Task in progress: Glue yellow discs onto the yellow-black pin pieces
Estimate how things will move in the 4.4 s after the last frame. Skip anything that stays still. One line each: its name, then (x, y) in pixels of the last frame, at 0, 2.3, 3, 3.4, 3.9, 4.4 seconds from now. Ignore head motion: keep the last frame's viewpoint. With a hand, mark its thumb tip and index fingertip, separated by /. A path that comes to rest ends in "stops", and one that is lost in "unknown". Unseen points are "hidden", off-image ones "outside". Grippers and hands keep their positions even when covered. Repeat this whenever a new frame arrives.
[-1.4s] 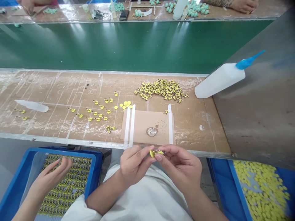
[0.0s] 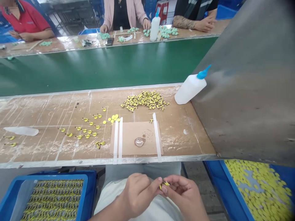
yellow-black pin piece with disc base: (164, 184) hidden hidden (164, 136) (162, 136) (161, 137)
left hand: (159, 187)/(161, 178) (109, 135)/(108, 133) (98, 149)/(99, 142) (102, 147)/(101, 140) (122, 147)/(124, 140) (99, 147)/(101, 143)

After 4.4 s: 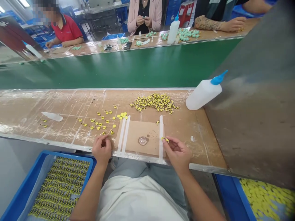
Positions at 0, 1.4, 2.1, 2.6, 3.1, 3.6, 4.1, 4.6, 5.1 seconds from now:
yellow-black pin piece with disc base: (165, 139) (145, 150) (146, 146) (146, 144) (146, 144) (146, 143) (146, 143) (147, 143) (146, 145)
left hand: (107, 138)/(109, 135) (144, 155)/(142, 147) (145, 152)/(143, 145) (146, 148)/(144, 144) (146, 148)/(144, 144) (146, 148)/(145, 144) (146, 148)/(145, 144) (145, 148)/(145, 144) (145, 151)/(143, 145)
right hand: (164, 141)/(166, 138) (145, 150)/(147, 148) (146, 147)/(148, 144) (146, 143)/(148, 143) (146, 142)/(148, 142) (145, 141)/(148, 141) (145, 141)/(148, 140) (146, 141)/(148, 140) (146, 146)/(148, 141)

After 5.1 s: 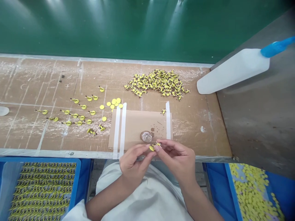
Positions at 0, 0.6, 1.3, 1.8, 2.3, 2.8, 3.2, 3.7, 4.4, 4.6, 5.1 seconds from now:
yellow-black pin piece with disc base: (154, 147) (156, 155) (162, 164) (163, 165) (163, 166) (164, 167) (163, 168) (167, 171) (176, 187) (178, 194) (182, 200)
left hand: (152, 153)/(151, 147) (153, 160)/(152, 154) (162, 169)/(148, 144) (164, 171)/(148, 151) (163, 170)/(148, 155) (164, 171)/(151, 158) (163, 175)/(159, 168) (163, 176)/(156, 157) (182, 211)/(167, 168) (182, 219)/(173, 176) outside/(185, 183)
right hand: (155, 147)/(157, 141) (158, 159)/(161, 152) (165, 168)/(169, 165) (167, 169)/(171, 169) (168, 167)/(171, 168) (168, 168)/(170, 169) (167, 169)/(168, 170) (169, 171)/(174, 170) (174, 198)/(176, 168) (178, 201)/(175, 169) (178, 201)/(169, 163)

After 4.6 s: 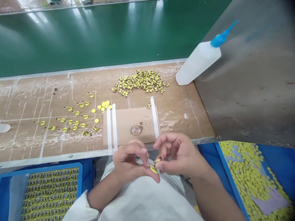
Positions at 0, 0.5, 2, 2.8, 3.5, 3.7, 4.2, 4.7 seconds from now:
yellow-black pin piece with disc base: (155, 166) (156, 169) (156, 170) (157, 172) (156, 171) (155, 172) (157, 173) (158, 181)
left hand: (160, 186)/(147, 151) (163, 187)/(150, 151) (158, 183)/(141, 151) (161, 184)/(141, 147) (159, 182)/(141, 150) (158, 182)/(135, 152) (156, 181)/(138, 163) (157, 192)/(138, 162)
right hand: (157, 173)/(155, 150) (155, 172)/(149, 146) (153, 171)/(147, 146) (153, 173)/(146, 148) (153, 173)/(146, 148) (153, 174)/(147, 148) (157, 174)/(158, 161) (160, 182)/(160, 175)

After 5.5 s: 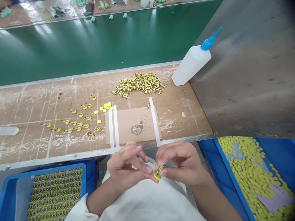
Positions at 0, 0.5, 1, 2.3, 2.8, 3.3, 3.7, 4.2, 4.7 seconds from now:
yellow-black pin piece with disc base: (158, 173) (159, 168) (157, 159) (157, 162) (156, 163) (156, 163) (154, 162) (154, 162) (150, 158)
left hand: (159, 184)/(142, 147) (160, 177)/(144, 143) (154, 165)/(142, 141) (155, 169)/(139, 143) (156, 170)/(140, 142) (156, 172)/(140, 138) (155, 170)/(139, 140) (155, 168)/(134, 146) (150, 167)/(133, 149)
right hand: (159, 176)/(160, 169) (159, 170)/(159, 155) (154, 158)/(156, 148) (155, 162)/(149, 146) (155, 162)/(148, 145) (155, 163)/(148, 145) (152, 162)/(147, 144) (156, 164)/(158, 151) (157, 163)/(157, 161)

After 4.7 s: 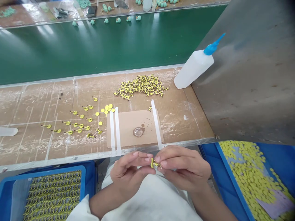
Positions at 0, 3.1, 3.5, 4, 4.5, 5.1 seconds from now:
yellow-black pin piece with disc base: (154, 163) (103, 91) stops
yellow-black pin piece with disc base: (91, 136) (81, 135) (82, 137) (141, 150) (152, 151) (149, 150)
left hand: (154, 172)/(137, 154) (88, 141)/(88, 135) (89, 143)/(85, 138) (137, 157)/(141, 154) (144, 156)/(148, 155) (144, 154)/(144, 146)

